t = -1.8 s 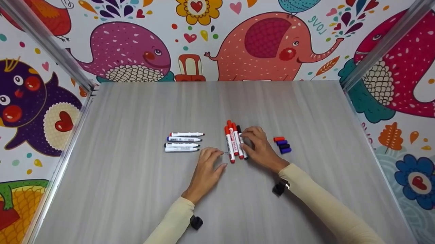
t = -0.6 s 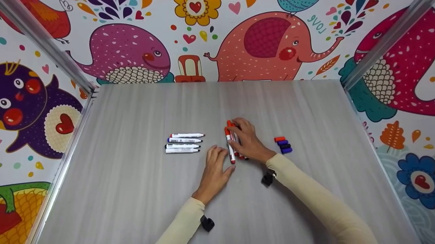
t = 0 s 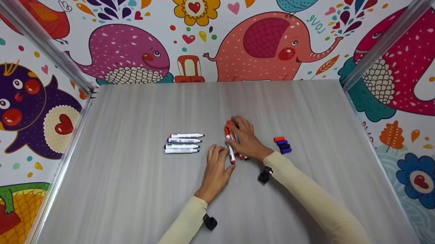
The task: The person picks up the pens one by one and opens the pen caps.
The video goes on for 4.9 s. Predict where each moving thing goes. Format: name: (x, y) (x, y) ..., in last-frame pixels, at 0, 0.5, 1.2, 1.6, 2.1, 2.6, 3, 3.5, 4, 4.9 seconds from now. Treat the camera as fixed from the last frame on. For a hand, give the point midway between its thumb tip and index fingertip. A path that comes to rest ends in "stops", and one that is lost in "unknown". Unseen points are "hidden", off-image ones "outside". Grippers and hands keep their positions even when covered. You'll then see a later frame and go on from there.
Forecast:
white marker with red end: (230, 149) (230, 149) (233, 155) (234, 159) (234, 165) (228, 166) (228, 161) (225, 162) (231, 161) (230, 163)
red marker cap: (227, 131) (226, 132) (227, 136) (229, 138) (231, 141) (235, 144) (240, 150) (244, 158) (245, 158) hidden
left hand: (232, 161) (233, 160) (234, 161) (236, 166) (234, 165) (232, 163) (233, 164) (233, 165) (237, 163) (238, 168)
right hand: (225, 136) (224, 136) (224, 140) (226, 142) (227, 146) (229, 148) (233, 155) (236, 164) (236, 164) (235, 168)

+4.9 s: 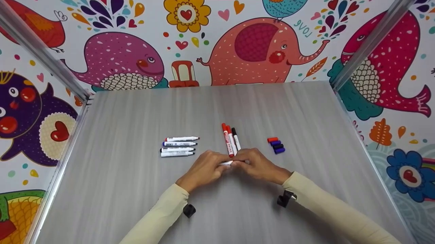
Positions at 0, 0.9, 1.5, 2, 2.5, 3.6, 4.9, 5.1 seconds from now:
white marker with red end: (224, 163) (225, 163) (225, 164) (225, 165) (210, 160) (197, 163) (186, 164) (186, 164)
red marker cap: hidden hidden hidden (236, 165) (252, 153) (261, 156) (280, 156) (281, 156)
left hand: (233, 168) (231, 170) (232, 171) (232, 172) (214, 164) (198, 167) (187, 167) (186, 166)
right hand: (230, 168) (230, 169) (230, 169) (231, 169) (246, 160) (258, 163) (277, 162) (279, 161)

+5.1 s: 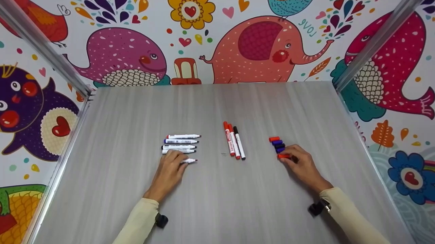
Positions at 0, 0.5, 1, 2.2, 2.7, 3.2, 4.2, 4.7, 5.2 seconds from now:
white marker with red end: (187, 161) (187, 159) (187, 159) (186, 158) (186, 159) (188, 157) (177, 158) stops
left hand: (188, 164) (187, 162) (187, 162) (186, 161) (187, 161) (187, 159) (214, 159) (220, 159) (223, 157)
right hand: (280, 161) (282, 160) (282, 159) (283, 158) (284, 158) (284, 156) (257, 144) (246, 143) (241, 143)

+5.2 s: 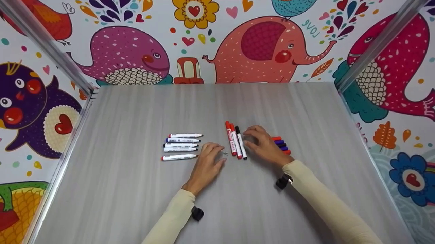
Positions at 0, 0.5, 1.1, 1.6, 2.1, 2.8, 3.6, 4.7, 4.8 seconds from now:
white marker with red label: (232, 142) (232, 142) (232, 142) (232, 142) (232, 142) (232, 143) (232, 143) (235, 149) (236, 150)
left hand: (225, 157) (228, 156) (230, 155) (231, 155) stops
right hand: (243, 142) (239, 141) (234, 138) (231, 135) (228, 130) (227, 129) (226, 129) (231, 134) (231, 135)

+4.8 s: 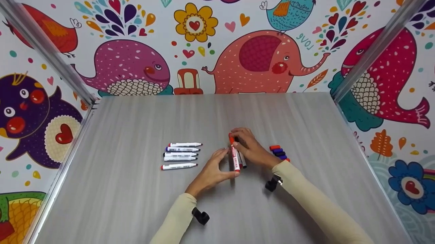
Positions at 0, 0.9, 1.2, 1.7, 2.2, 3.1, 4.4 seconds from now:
white marker with red label: (235, 158) (230, 164) (228, 168) (227, 168) (225, 166) (231, 164) (232, 167)
red marker cap: (232, 140) (238, 145) (240, 149) (243, 155) (244, 160) (246, 161) hidden
left hand: (233, 163) (233, 162) (233, 163) (234, 168) (235, 170) (237, 168) (238, 172)
right hand: (231, 143) (237, 149) (237, 152) (236, 160) (235, 166) (236, 168) (235, 171)

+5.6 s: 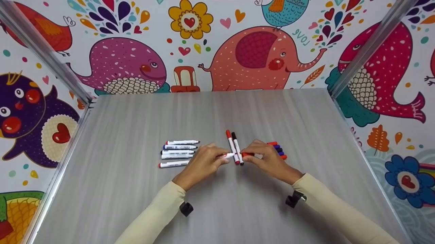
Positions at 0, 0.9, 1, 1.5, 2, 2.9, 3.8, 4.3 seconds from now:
white marker with red label: (224, 157) (204, 164) (202, 166) (193, 169) (187, 172) (185, 172) (186, 169) (186, 167)
red marker cap: (247, 155) (258, 156) (259, 156) (264, 160) (272, 163) (282, 163) stops
left hand: (230, 161) (208, 168) (206, 170) (197, 173) (190, 176) (186, 175) (186, 172) (187, 170)
right hand: (241, 161) (255, 161) (257, 162) (262, 166) (272, 169) (280, 168) stops

